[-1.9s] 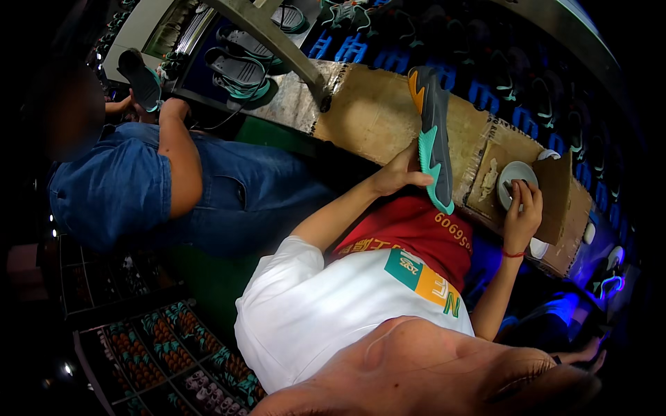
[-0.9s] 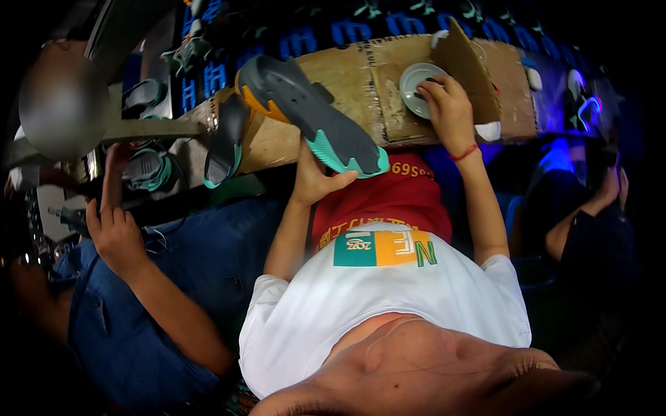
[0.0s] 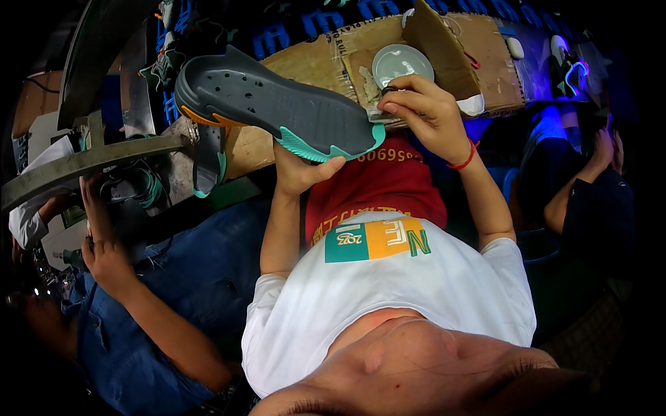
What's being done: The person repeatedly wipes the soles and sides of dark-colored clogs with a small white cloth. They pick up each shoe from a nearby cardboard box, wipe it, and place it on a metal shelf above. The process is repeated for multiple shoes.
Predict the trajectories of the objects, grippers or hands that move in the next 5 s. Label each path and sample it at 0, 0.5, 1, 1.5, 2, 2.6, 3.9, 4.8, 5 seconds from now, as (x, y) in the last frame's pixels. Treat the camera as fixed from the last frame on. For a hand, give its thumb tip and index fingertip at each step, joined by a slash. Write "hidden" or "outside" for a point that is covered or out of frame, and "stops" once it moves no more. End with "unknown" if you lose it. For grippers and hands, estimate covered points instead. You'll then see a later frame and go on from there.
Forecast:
small white cloth: (383, 101) (381, 121) (371, 135) (366, 158) (450, 118) (444, 142) (389, 138) (388, 70) (390, 77)
gray clog with teal and orange sole: (279, 107) (273, 131) (310, 170) (325, 168) (281, 76) hidden hidden hidden hidden
gray clog with teal and orange sole: (208, 158) (208, 158) (208, 158) (208, 158) (208, 158) hidden (269, 119) (300, 115) (285, 99)
left hand: (342, 161)/(307, 89) (362, 167)/(303, 88) (375, 144)/(296, 109) (358, 120)/(310, 111) (342, 35)/outside unknown
right hand: (391, 108)/(387, 102) (394, 118)/(387, 112) (387, 125)/(380, 123) (383, 146)/(378, 144) (484, 112)/(463, 113) (464, 137)/(454, 136) (407, 129)/(402, 128) (391, 71)/(390, 64) (395, 73)/(392, 68)

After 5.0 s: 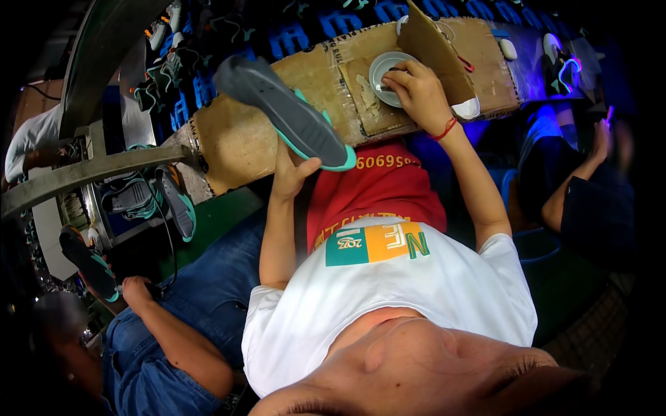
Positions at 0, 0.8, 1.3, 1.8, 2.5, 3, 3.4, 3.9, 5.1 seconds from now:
small white cloth: (386, 85) (372, 120) (386, 129) (378, 103) (369, 82) (457, 85) (477, 116) (464, 117) (408, 134)
gray clog with teal and orange sole: (286, 112) (273, 112) (278, 153) (294, 109) (330, 109) (313, 81) hidden hidden hidden
gray clog with teal and orange sole: hidden hidden (212, 142) (212, 142) (212, 142) (212, 142) (212, 142) (212, 142) (212, 125)
left hand: (318, 157)/(310, 113) (353, 168)/(338, 123) (372, 163)/(355, 106) (370, 178)/(342, 113) (372, 199)/(355, 113) (393, 162)/(366, 62) unknown
right hand: (391, 80)/(388, 75) (383, 126)/(379, 117) (396, 120)/(389, 119) (398, 94)/(390, 92) (385, 80)/(380, 71) (487, 85)/(473, 79) (503, 116)/(490, 112) (487, 116)/(477, 112) (429, 126)/(421, 124)

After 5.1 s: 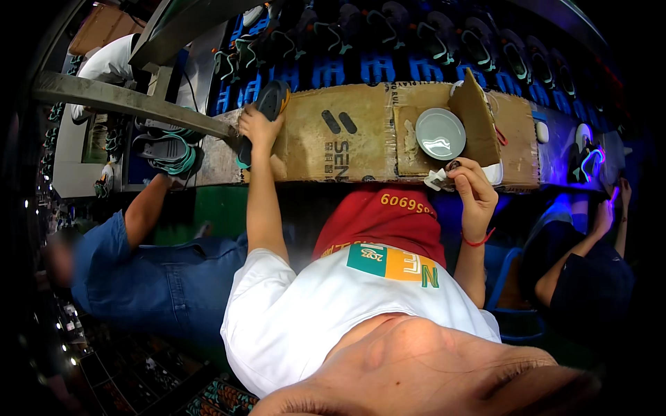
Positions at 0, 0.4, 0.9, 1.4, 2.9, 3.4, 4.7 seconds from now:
small white cloth: (436, 179) (427, 165) (434, 131) (429, 136) (420, 150) (414, 147) (484, 185)
gray clog with teal and orange sole: (263, 120) (338, 136) (330, 144) (339, 126) (349, 125) (365, 131) hidden
left hand: (281, 116)/(247, 103) (345, 142)/(322, 119) (300, 153)/(339, 148) (370, 181)/(362, 133) (388, 208)/(379, 142) (380, 218)/(381, 142) outside
right hand: (455, 177)/(450, 173) (440, 166)/(436, 162) (435, 133)/(436, 127) (434, 134)/(433, 129) (434, 153)/(430, 147) (428, 148)/(426, 141) (501, 189)/(497, 184)

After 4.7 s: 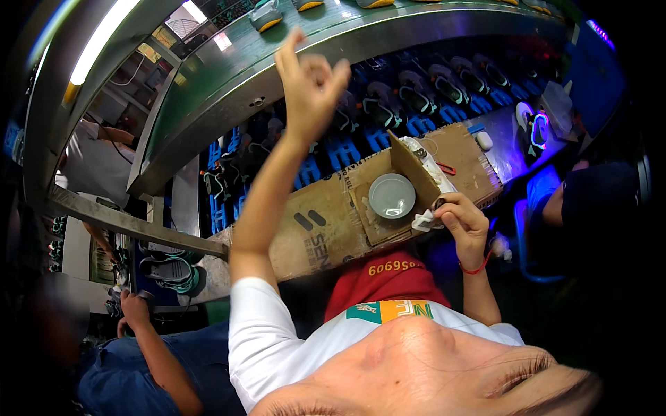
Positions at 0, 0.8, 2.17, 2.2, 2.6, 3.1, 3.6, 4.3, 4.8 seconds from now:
small white cloth: (425, 220) (405, 230) (391, 237) (389, 237) (374, 209) (375, 197) (368, 221) (366, 237) (352, 218)
gray clog with teal and orange sole: hidden (234, 243) (252, 255) (255, 253) (316, 237) (314, 240) (297, 227) (290, 255) (310, 225)
left hand: (342, 63)/(310, 35) (297, 256)/(399, 337) (268, 260)/(242, 253) (270, 258)/(244, 251) (315, 258)/(299, 242) (291, 254)/(325, 240) (345, 263)/(333, 233) (357, 263)/(334, 223) (352, 281)/(326, 226)
right hand: (441, 215)/(436, 213) (420, 227)/(419, 221) (404, 233)/(401, 227) (403, 233)/(400, 227) (382, 212)/(380, 207) (377, 198)/(375, 193) (378, 215)/(373, 214) (374, 231)/(370, 228) (365, 213)/(360, 209)

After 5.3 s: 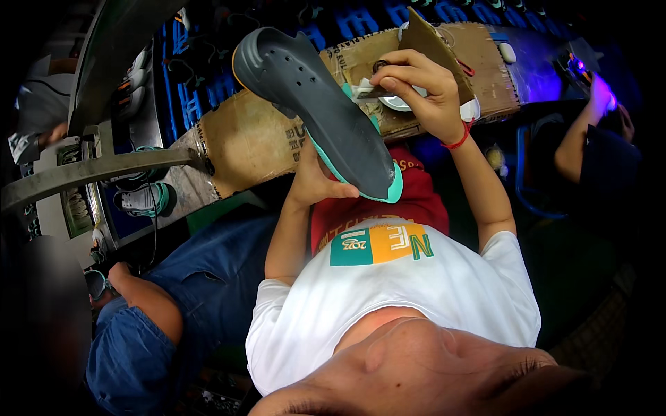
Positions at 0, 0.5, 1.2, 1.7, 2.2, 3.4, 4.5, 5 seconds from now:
small white cloth: (363, 88) (382, 94) (471, 131) (414, 140) (388, 117) (398, 98) (359, 146) (355, 153)
gray clog with teal and orange sole: hidden hidden (196, 171) (200, 167) (280, 122) (279, 115) (301, 180) (315, 177)
left hand: (357, 197)/(337, 114) (372, 189)/(355, 98) unknown
right hand: (381, 87)/(375, 79) (406, 87)/(403, 81) (497, 133)/(487, 127) (431, 136)/(428, 130) (405, 116)/(400, 111) (401, 88)/(397, 87) (374, 138)/(366, 136) (373, 142)/(365, 142)

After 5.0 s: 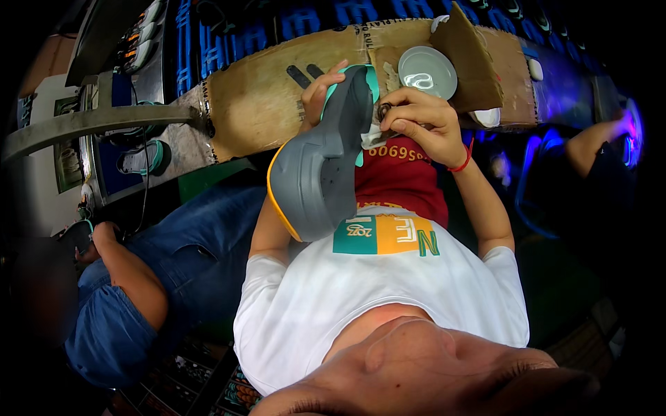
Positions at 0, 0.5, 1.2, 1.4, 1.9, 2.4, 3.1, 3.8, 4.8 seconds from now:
small white cloth: (371, 135) (391, 130) (406, 126) (407, 127) (404, 130) (413, 128) (407, 127) (427, 130) (484, 80)
gray clog with teal and orange sole: (325, 154) (308, 111) (285, 93) (290, 91) (286, 90) (296, 89) (301, 85) outside hidden
left hand: (366, 115)/(334, 82) (369, 126)/(330, 70) (339, 90)/(322, 76) (341, 92)/(324, 77) (334, 91)/(317, 77) (346, 101)/(339, 77) (292, 133)/(252, 103) (277, 64)/(184, 53) (326, 81)/(294, 53)
right hand: (393, 128)/(385, 125) (412, 119)/(405, 118) (427, 116)/(418, 118) (426, 118)/(418, 118) (424, 120)/(417, 120) (432, 119)/(423, 119) (425, 115)/(417, 116) (450, 126)/(440, 122) (491, 78)/(498, 74)

